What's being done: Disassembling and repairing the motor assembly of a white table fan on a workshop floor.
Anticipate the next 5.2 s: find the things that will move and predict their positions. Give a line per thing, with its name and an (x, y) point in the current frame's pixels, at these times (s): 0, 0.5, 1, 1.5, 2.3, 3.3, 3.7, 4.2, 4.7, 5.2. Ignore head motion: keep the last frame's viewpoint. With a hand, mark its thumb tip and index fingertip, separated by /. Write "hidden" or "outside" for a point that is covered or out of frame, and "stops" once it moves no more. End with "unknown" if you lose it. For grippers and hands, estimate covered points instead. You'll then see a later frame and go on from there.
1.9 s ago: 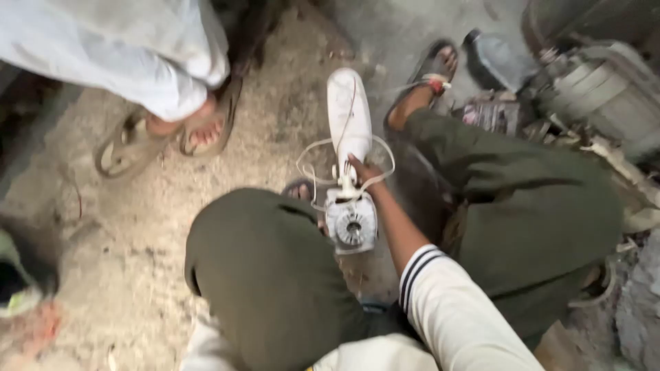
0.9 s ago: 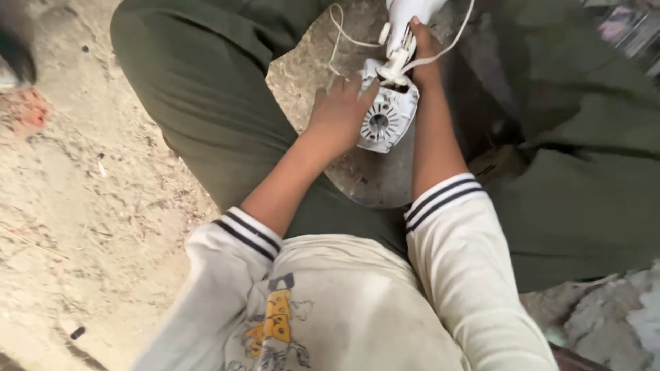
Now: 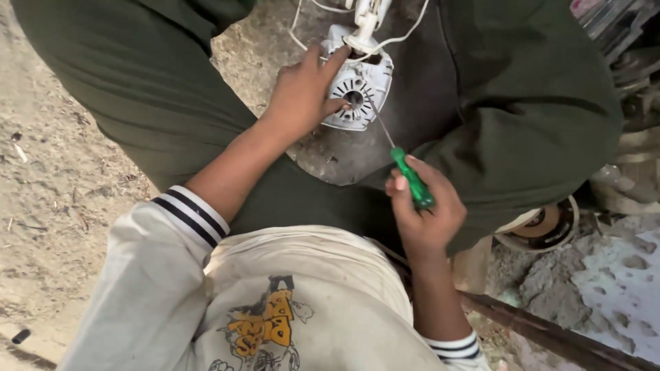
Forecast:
white table fan body with motor: (362, 45) (363, 64) (366, 65) (360, 56) (346, 46) (376, 33) (385, 58) (375, 55) (368, 52) (354, 50)
green-handled screwdriver: (401, 161) (375, 141) (360, 136) (368, 122) (367, 113) (381, 115) (372, 134) (375, 132) (385, 124) (378, 112)
left hand: (342, 107)/(343, 45) (345, 116)/(346, 59) (345, 115)/(346, 63) (341, 112)/(340, 58) (333, 110)/(329, 54) (361, 127)/(379, 94) (358, 129)/(377, 94) (356, 148)/(350, 141) (359, 144)/(354, 139) (354, 152)/(357, 143)
right hand: (403, 172)/(412, 157) (371, 154)/(385, 141) (350, 160)/(360, 141) (363, 152)/(362, 137) (366, 146)/(366, 116) (360, 139)/(365, 112) (329, 164)/(338, 160) (362, 169)/(376, 147) (377, 142)/(397, 126) (374, 132)/(382, 118)

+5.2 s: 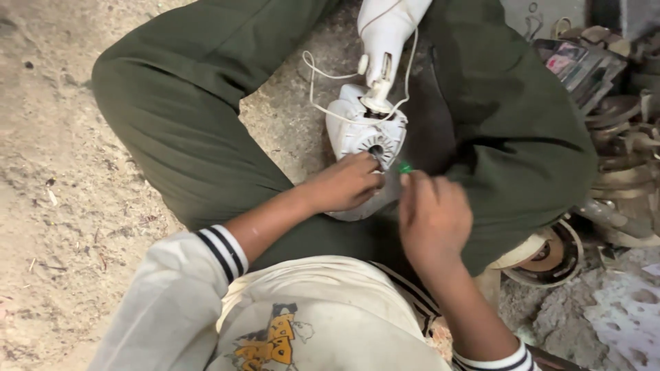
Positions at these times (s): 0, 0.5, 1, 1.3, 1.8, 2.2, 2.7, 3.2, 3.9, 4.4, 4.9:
white table fan body with motor: (376, 101) (375, 101) (390, 99) (398, 102) (393, 98) (392, 98) (394, 90) (397, 93) (397, 91) (398, 87) (404, 106)
green-handled screwdriver: (405, 169) (404, 176) (414, 161) (424, 181) (422, 165) (420, 159) (426, 165) (426, 163) (416, 163) (417, 157) (448, 164)
left hand: (373, 194)/(377, 186) (366, 192)/(373, 182) (370, 191)/(381, 179) (363, 186)/(381, 178) (364, 175)/(378, 171) (361, 176)/(382, 168) (360, 172)/(383, 163) (362, 173)/(383, 163) (361, 173)/(388, 159) (369, 145)/(369, 129) (384, 150)/(396, 91)
right hand: (401, 187)/(410, 175) (402, 191)/(414, 174) (412, 183)/(422, 164) (423, 191)/(440, 183) (420, 178)/(431, 159) (419, 168)/(432, 164) (423, 178)/(434, 177) (426, 186)/(429, 174) (411, 184)/(418, 177) (413, 182)/(414, 163) (427, 178)/(432, 156)

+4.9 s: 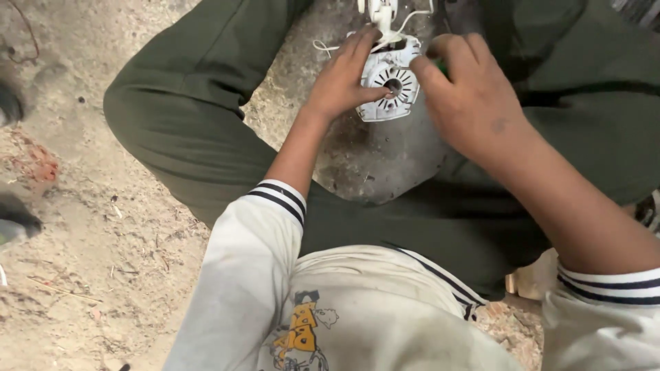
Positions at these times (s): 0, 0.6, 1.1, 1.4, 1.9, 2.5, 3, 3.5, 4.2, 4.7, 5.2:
white table fan body with motor: (388, 39) (410, 31) (407, 39) (405, 44) (412, 22) (386, 12) (385, 18) (384, 35) (401, 42) (382, 25) outside
green-handled screwdriver: (437, 62) (444, 60) (449, 58) (458, 60) (449, 137) (441, 91) (460, 74) (441, 75) (448, 93) (434, 74) (424, 84)
left hand: (387, 94)/(373, 28) (404, 67)/(404, 10) unknown
right hand: (423, 89)/(415, 61) (439, 71)/(456, 41) (443, 81)/(464, 59) (457, 80)/(487, 51) (446, 155)/(470, 153) (435, 98)/(462, 95) (452, 92)/(469, 74) (447, 115)/(450, 93) (441, 112)/(458, 88) (437, 96)/(441, 78) (433, 101)/(453, 67)

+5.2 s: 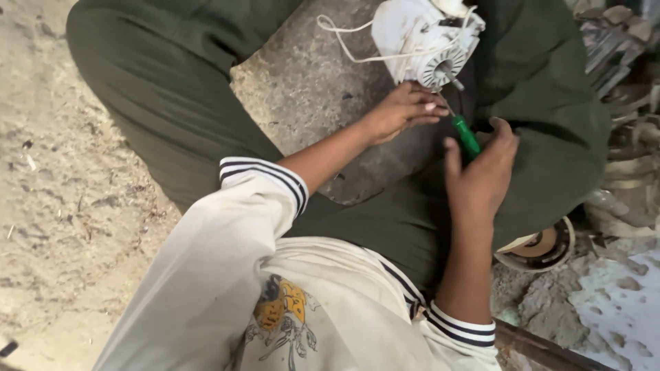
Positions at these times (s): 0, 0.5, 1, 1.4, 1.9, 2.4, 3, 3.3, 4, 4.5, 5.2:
white table fan body with motor: (441, 16) (451, 6) outside outside outside outside outside outside outside outside outside
green-handled screwdriver: (459, 124) (464, 114) (482, 98) (489, 106) (471, 85) (470, 91) (447, 74) (482, 55) (489, 95) (471, 101) (509, 109)
left hand: (431, 105)/(431, 93) (432, 97)/(435, 85) (441, 79)/(448, 67) (455, 69)/(464, 63) (444, 66)/(447, 58) (443, 72)/(447, 66) (420, 41)/(415, 48) (441, 21)/(436, 26) (465, 104)/(506, 75) (469, 100)/(503, 76) (482, 102)/(523, 83)
right hand: (457, 141)/(487, 124) (468, 137)/(473, 122) (483, 117)/(510, 107) (489, 122)/(504, 120) (480, 113)/(497, 98) (467, 111)/(478, 105) (442, 102)/(451, 85) (459, 83)/(500, 54) (456, 117)/(516, 69) (466, 127)/(481, 108) (502, 115)/(516, 108)

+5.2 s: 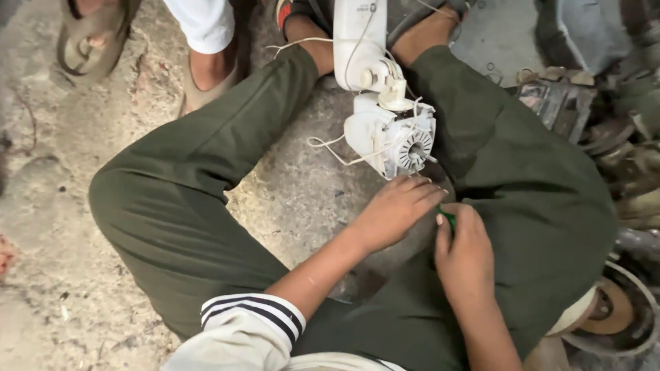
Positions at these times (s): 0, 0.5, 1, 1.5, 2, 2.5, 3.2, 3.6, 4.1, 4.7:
white table fan body with motor: (392, 101) (381, 123) (389, 160) (356, 136) (336, 142) (348, 126) (348, 130) (341, 141) (339, 138) (337, 130)
green-handled screwdriver: (445, 214) (458, 204) (453, 214) (427, 176) (406, 134) (418, 122) (428, 122) (398, 156) (391, 141) (413, 120)
left hand: (425, 215)/(444, 193) (415, 199)/(440, 173) (432, 177)/(431, 154) (403, 162)/(399, 135) (387, 150)/(375, 129) (402, 133)/(372, 102) (401, 157)/(385, 130) (401, 186)/(374, 146) (398, 180)/(370, 143) (397, 173)/(368, 137)
right hand: (443, 220)/(450, 211) (470, 226)/(466, 216) (465, 230)/(462, 224) (425, 180)/(429, 151) (401, 126)/(414, 118) (407, 108)/(422, 99) (419, 129)/(420, 111) (402, 163)/(401, 147) (391, 161)/(388, 137) (423, 137)/(433, 105)

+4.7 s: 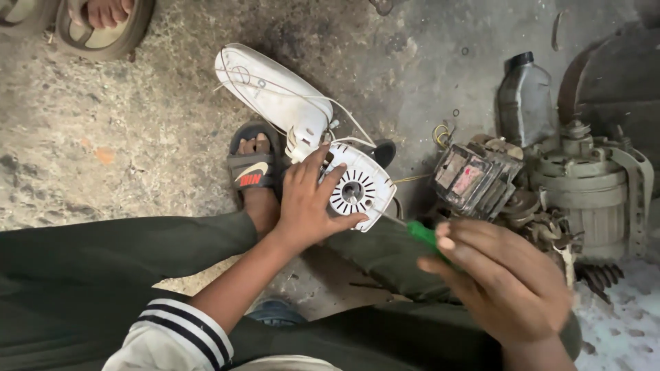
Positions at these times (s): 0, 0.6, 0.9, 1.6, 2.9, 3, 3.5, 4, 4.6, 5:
white table fan body with motor: (306, 142) (309, 140) (305, 144) (305, 171) (320, 172) (320, 171) (328, 184) (325, 191) (332, 187) (339, 191)
green-handled screwdriver: (418, 230) (401, 213) (392, 220) (386, 246) (397, 247) (398, 248) (402, 235) (415, 250) (401, 264) (410, 261)
left hand: (364, 214)/(342, 165) (364, 213)/(345, 161) (365, 215)/(344, 163) (365, 223)/(376, 203) (372, 221)/(379, 209) (373, 221)/(378, 207) (380, 232)/(382, 210) (380, 234)/(392, 205) (387, 230)/(383, 216) (363, 234)/(378, 216)
right hand: (423, 253)/(451, 231) (401, 231)/(422, 211) (395, 242)/(406, 225) (383, 249)/(385, 228) (406, 254)/(407, 238) (392, 255)/(410, 236) (410, 258)/(402, 243) (396, 254)/(420, 245) (389, 269)/(430, 246) (396, 265)/(427, 230)

